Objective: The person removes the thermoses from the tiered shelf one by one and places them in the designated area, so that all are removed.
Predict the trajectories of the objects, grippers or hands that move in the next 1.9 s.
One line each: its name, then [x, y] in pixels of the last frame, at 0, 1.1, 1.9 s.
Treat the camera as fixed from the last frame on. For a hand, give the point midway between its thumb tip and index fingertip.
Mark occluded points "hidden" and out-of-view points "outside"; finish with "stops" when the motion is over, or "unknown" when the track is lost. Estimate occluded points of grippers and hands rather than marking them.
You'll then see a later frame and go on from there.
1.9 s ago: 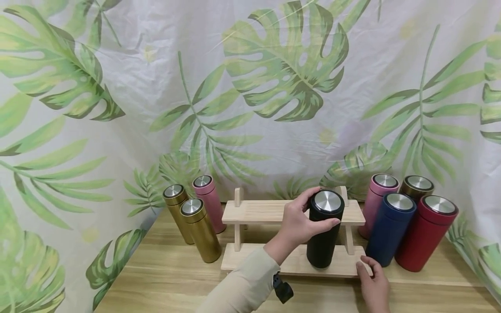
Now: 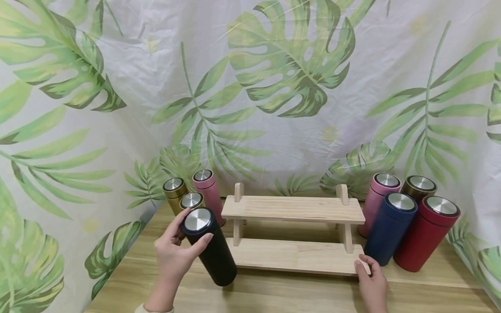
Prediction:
black thermos with silver top: [211, 248] [170, 238] [175, 232]
left hand: [192, 221] [152, 217] [159, 207]

